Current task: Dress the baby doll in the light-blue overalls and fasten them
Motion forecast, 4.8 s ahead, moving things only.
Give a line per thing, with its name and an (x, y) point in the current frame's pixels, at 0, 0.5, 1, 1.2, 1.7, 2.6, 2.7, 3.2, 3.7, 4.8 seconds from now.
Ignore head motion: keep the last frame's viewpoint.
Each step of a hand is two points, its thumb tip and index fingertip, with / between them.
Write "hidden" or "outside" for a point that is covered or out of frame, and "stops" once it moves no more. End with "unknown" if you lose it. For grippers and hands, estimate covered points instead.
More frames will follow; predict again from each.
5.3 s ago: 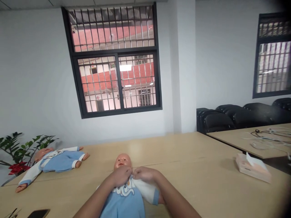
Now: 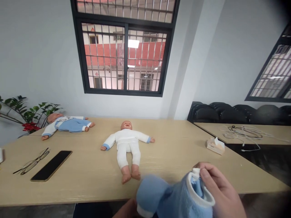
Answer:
light-blue overalls: (175, 199) (166, 205) (170, 216) (149, 185) (130, 166) (132, 170) (130, 171) (131, 168) (136, 168) (136, 166)
right hand: (198, 167)/(196, 176) (183, 183)/(182, 196) (172, 184)/(178, 194) (162, 142)/(164, 147) (144, 179)/(147, 179) (128, 151)/(129, 146) (127, 154)/(127, 149) (130, 154)/(127, 150) (132, 151)/(129, 151) (131, 153)/(130, 152)

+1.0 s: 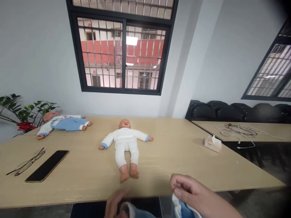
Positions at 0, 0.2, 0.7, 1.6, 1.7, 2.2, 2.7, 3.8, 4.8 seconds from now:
light-blue overalls: (168, 213) (147, 183) (128, 164) (130, 168) (129, 169) (130, 166) (134, 166) (135, 164) (135, 168)
right hand: (171, 182)/(176, 191) (161, 140)/(163, 145) (142, 177)/(145, 177) (126, 149)/(127, 144) (125, 152)/(126, 147) (128, 152)/(125, 148) (131, 149)/(128, 149) (130, 151)/(129, 150) (136, 140)/(129, 149)

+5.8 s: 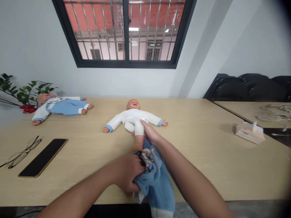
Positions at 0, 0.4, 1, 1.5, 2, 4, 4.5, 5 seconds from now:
light-blue overalls: (156, 177) (145, 172) (143, 169) (140, 162) (139, 160) (139, 136) (137, 136) (136, 139)
left hand: (141, 188)/(143, 178) (129, 155)/(134, 154) (129, 152)/(130, 152) (124, 136)/(121, 138) (124, 134)/(122, 136) unknown
right hand: (141, 117)/(134, 127) (136, 133)/(133, 129) (134, 128)/(136, 124) (130, 130)/(134, 124) (131, 128)/(134, 125) (150, 120)/(150, 112) (147, 119)/(148, 112) (149, 126)/(147, 115)

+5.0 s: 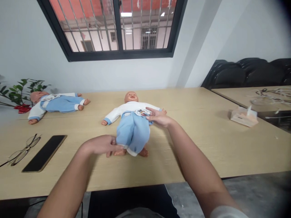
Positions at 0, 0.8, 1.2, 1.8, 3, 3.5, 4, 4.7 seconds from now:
light-blue overalls: (134, 130) (134, 136) (135, 134) (135, 131) (134, 131) (135, 133) (133, 128) (140, 140)
left hand: (122, 148)/(116, 148) (128, 126)/(129, 123) (133, 130)/(129, 127) (134, 124)/(133, 120) (134, 133)/(134, 123) (137, 135)/(138, 127) (131, 125)/(134, 122) (127, 140)/(138, 140)
right hand: (146, 117)/(144, 107) (133, 127)/(134, 124) (138, 113)/(137, 116) (137, 117)/(133, 114) (136, 123)/(131, 119) (135, 124)/(133, 121) (143, 116)/(149, 123) unknown

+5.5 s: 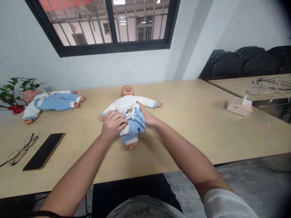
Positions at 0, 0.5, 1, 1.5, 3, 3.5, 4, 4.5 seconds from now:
left hand: (128, 120)/(127, 124) (130, 123)/(132, 122) (131, 124)/(131, 117) (132, 124)/(130, 114) (127, 121)/(121, 125) (128, 124)/(125, 124) (128, 132)/(126, 130) (129, 130)/(127, 129)
right hand: (131, 117)/(137, 100) (132, 116)/(137, 101) (135, 106)/(129, 107) (137, 114)/(131, 105) (142, 121)/(145, 105) (146, 152)/(143, 138) (151, 140)/(150, 135) (146, 149)/(146, 142)

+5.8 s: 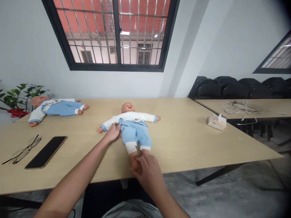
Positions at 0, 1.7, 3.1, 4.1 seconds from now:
baby doll in white top: (132, 126) (127, 129) (135, 129) (131, 127)
light-blue overalls: (135, 133) (121, 137) (136, 139) (133, 137)
left hand: (123, 124)/(119, 123) (100, 158)/(98, 154) (121, 129)/(121, 127) (120, 126)/(120, 126)
right hand: (135, 168)/(137, 163) (137, 133)/(137, 134) (143, 123)/(143, 120) (133, 129)/(132, 124)

